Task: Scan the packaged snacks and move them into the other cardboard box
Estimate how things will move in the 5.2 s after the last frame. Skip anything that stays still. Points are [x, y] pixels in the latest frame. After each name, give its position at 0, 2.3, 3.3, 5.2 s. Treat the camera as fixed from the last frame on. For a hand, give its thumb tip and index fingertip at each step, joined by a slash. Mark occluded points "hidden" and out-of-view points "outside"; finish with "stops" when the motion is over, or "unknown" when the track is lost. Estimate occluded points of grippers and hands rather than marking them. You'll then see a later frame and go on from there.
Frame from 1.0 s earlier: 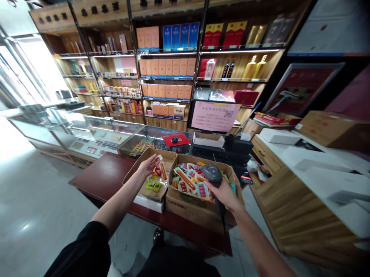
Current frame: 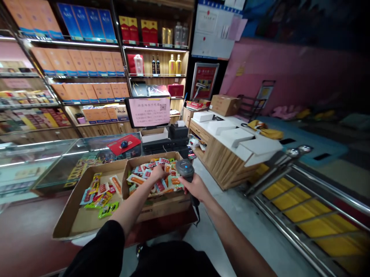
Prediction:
black handheld barcode scanner: [186, 171] hidden hidden [173, 173]
long yellow snack packet: hidden [145, 157] [86, 206] [86, 206]
left hand: [169, 175]/[166, 172] [141, 156]/[138, 157] [125, 170]/[123, 169] [154, 159]/[152, 159]

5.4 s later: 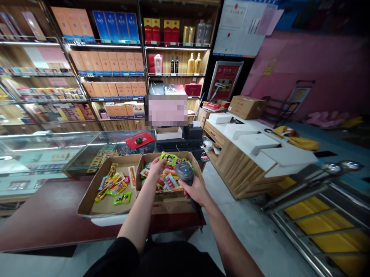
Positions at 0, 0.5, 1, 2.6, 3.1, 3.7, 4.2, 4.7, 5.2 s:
black handheld barcode scanner: [185, 173] [186, 174] [179, 171] [209, 178] [203, 176] [198, 175] [196, 175] [194, 174] [187, 171]
green snack packet: [169, 158] [170, 158] [154, 159] [124, 188] stops
yellow and white sausage packet: hidden hidden hidden [176, 163] [177, 162] [176, 161] [173, 162] [174, 162] [157, 159]
left hand: [168, 158]/[165, 157] [169, 159]/[165, 158] [152, 160]/[148, 160] [185, 173]/[182, 173] [182, 162]/[180, 162] [180, 159]/[179, 162] [179, 163]/[177, 160] [177, 163]/[174, 162] [158, 160]/[154, 160]
right hand: [178, 180]/[181, 183] [179, 180]/[182, 182] [171, 179]/[175, 182] [200, 183]/[203, 186] [195, 181]/[199, 184] [190, 181]/[193, 182] [189, 182]/[192, 182] [188, 181]/[190, 182] [179, 179]/[183, 180]

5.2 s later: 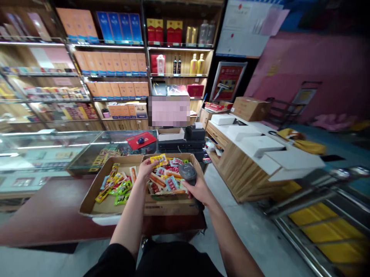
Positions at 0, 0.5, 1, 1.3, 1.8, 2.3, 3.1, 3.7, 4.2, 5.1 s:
black handheld barcode scanner: [188, 174] [162, 173] [191, 175] [209, 177] [209, 174] [182, 172] [177, 174] [179, 174] [169, 172] [208, 177]
yellow and white sausage packet: [158, 160] [110, 171] [112, 195] stops
light blue snack packet: hidden hidden hidden hidden [175, 163] [165, 163] [159, 164] [161, 165] [119, 173] [127, 183]
left hand: [160, 161]/[156, 161] [116, 168]/[114, 169] [170, 167]/[169, 166] [185, 174]/[190, 169] [193, 171]/[191, 171] [168, 163]/[166, 161] [160, 167]/[157, 164] [162, 167]/[159, 165] [122, 167]/[119, 166] [184, 176]/[184, 168]
right hand: [181, 182]/[185, 183] [155, 183]/[160, 183] unknown

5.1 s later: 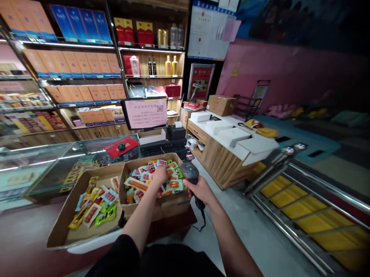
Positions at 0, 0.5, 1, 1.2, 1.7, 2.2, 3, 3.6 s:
black handheld barcode scanner: [190, 173] [187, 173] [169, 176] [165, 176] [166, 176] [158, 174] [166, 157] [176, 163]
green snack packet: hidden [168, 170] [150, 165] [148, 165] [151, 163] [130, 166] [82, 214] hidden
left hand: [170, 176]/[169, 168] [166, 173]/[167, 171] [152, 164]/[149, 163] [148, 163]/[144, 164] [150, 163]/[147, 164] [128, 165]/[125, 167] [146, 163]/[145, 162] [162, 164]/[164, 163]
right hand: [183, 180]/[186, 182] [181, 180]/[185, 182] [163, 185]/[167, 185] [159, 186]/[163, 185] [160, 185]/[165, 186] [152, 184]/[157, 183] [160, 163]/[164, 163] [169, 169]/[174, 170]

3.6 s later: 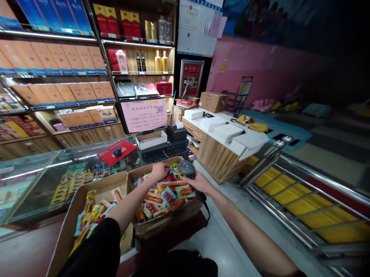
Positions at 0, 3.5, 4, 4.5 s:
black handheld barcode scanner: [187, 170] [184, 169] [182, 174] [183, 176]
left hand: [169, 170]/[170, 169] [164, 167]/[163, 169] [164, 168]/[160, 168] [164, 170]/[159, 170]
right hand: [181, 178]/[186, 178] [182, 179]/[184, 177] [180, 186]/[179, 179] [183, 187]/[181, 184]

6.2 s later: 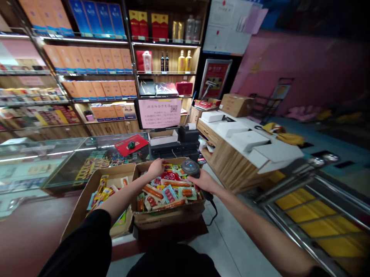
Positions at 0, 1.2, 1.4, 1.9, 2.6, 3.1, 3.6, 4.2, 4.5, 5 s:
black handheld barcode scanner: [191, 169] [189, 175] [185, 177] [180, 180] [178, 178] [171, 176] [159, 176] [185, 170] [192, 170] [193, 170]
small yellow snack packet: hidden [158, 166] [159, 172] [158, 175] [157, 175] [145, 174] [86, 218] hidden hidden hidden
left hand: [167, 167]/[168, 165] [161, 167]/[156, 165] [161, 170]/[157, 169] [159, 175]/[153, 175] [159, 173]/[151, 175] [145, 173]/[139, 175] [94, 182]/[91, 186] [162, 166]/[158, 166] [171, 169]/[168, 165] [169, 171]/[170, 169]
right hand: [187, 178]/[188, 177] [186, 184]/[186, 183] [183, 189]/[184, 188] [180, 193]/[184, 192] [176, 190]/[179, 189] [168, 188]/[171, 185] [156, 187]/[160, 184] [179, 180]/[181, 175] [187, 179]/[190, 180] [190, 180]/[192, 179]

